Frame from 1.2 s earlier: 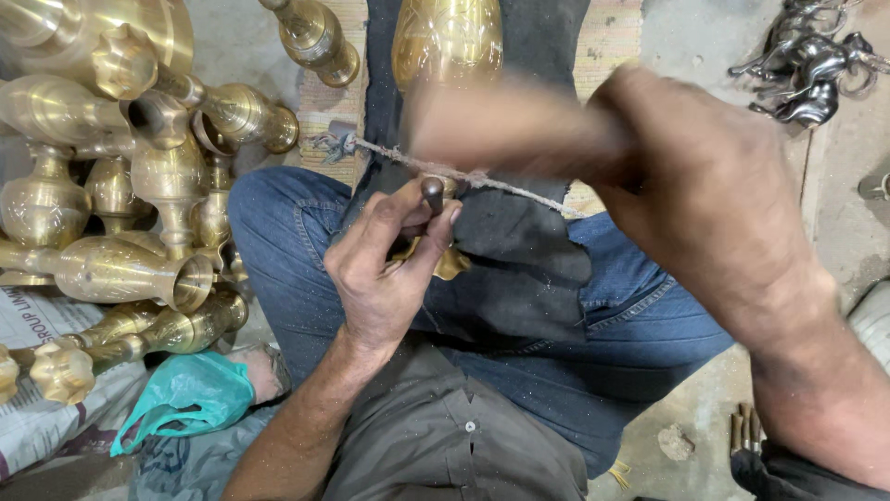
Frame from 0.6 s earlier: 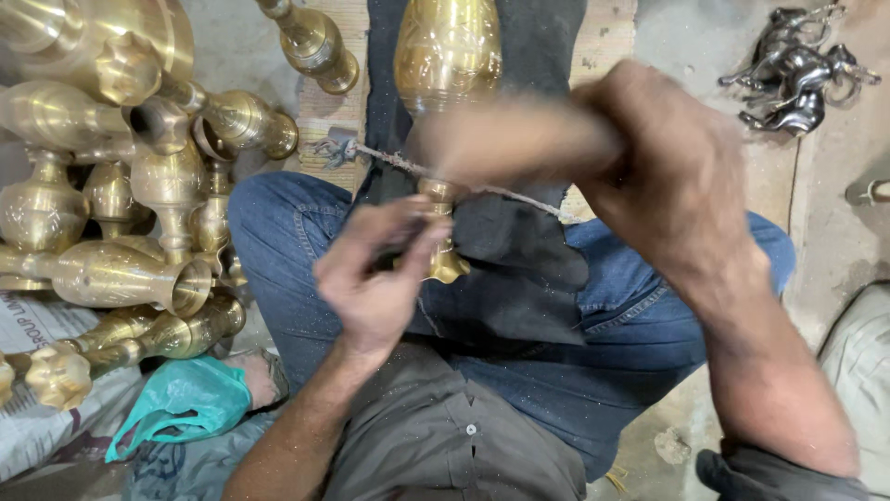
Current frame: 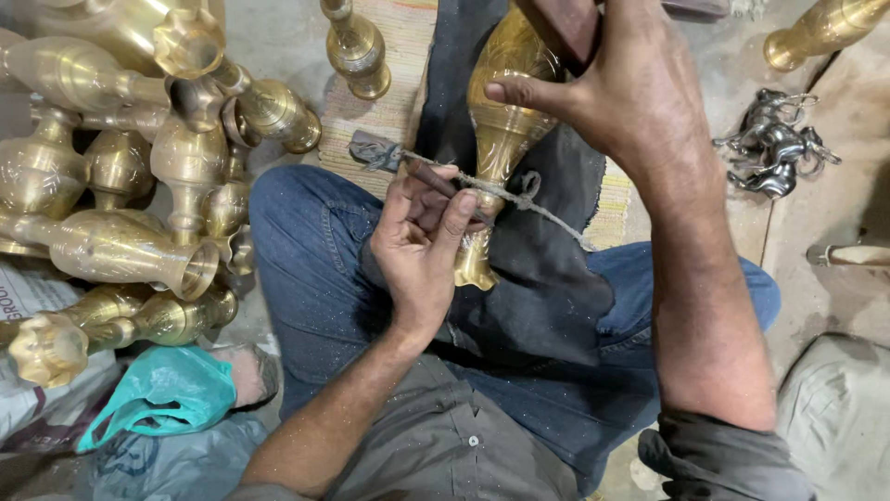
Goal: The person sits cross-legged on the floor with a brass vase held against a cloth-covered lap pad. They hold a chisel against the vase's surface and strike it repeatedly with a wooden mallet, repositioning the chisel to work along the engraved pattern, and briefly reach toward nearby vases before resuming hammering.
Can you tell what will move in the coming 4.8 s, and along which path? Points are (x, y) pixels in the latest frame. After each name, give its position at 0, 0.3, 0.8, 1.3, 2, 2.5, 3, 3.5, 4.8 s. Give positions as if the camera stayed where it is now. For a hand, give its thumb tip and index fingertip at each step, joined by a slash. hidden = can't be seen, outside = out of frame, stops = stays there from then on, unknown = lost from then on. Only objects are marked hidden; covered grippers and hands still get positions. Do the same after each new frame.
wooden mallet: (570, 25) (550, 20) (548, 109) (608, 129) (624, 153) (621, 160) (629, 186) (647, 182) (603, 67)
small metal chisel: (448, 192) (443, 205) (445, 212) hidden hidden (471, 216) hidden hidden (502, 187)
engraved brass vase: (505, 118) (507, 121) (518, 110) stops
left hand: (465, 198)/(451, 171) (462, 216)/(448, 184) (466, 223)/(445, 198) (475, 222)/(453, 209) (483, 236)/(467, 209) (488, 229)/(468, 206) (496, 236)/(474, 221) (497, 244)/(480, 223) (505, 215)/(508, 171)
right hand: (516, 102)/outside (505, 94)/outside (537, 132)/(541, 72) (584, 140)/(588, 105) (609, 163)/(639, 121) (617, 195)/(640, 140) (636, 192)/(653, 153) (656, 197)/(660, 155) (561, 122)/outside

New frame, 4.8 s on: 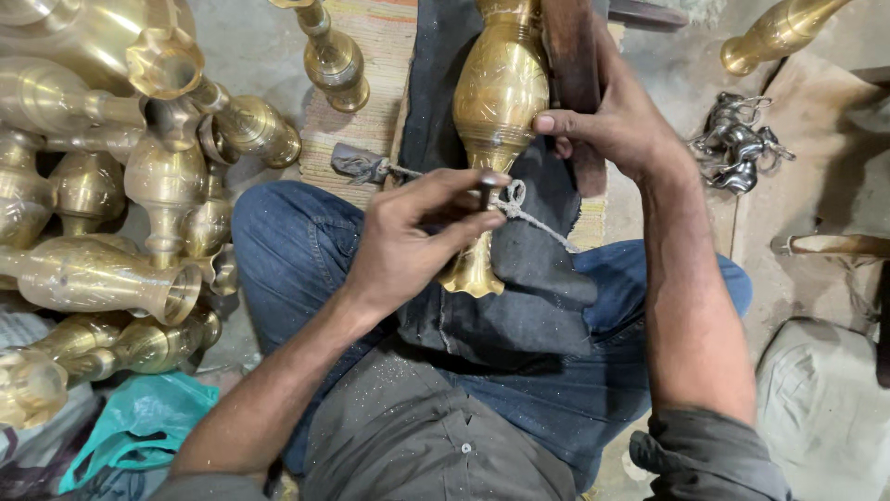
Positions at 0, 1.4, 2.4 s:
wooden mallet: (574, 77) (606, 169) (659, 170)
small metal chisel: (484, 198) (525, 210) (526, 205)
left hand: (488, 224)/(489, 181) (525, 236)/(531, 191) (523, 231)/(528, 189)
right hand: (537, 131)/(567, 7) (591, 187)/(620, 145) (600, 186)/(609, 198)

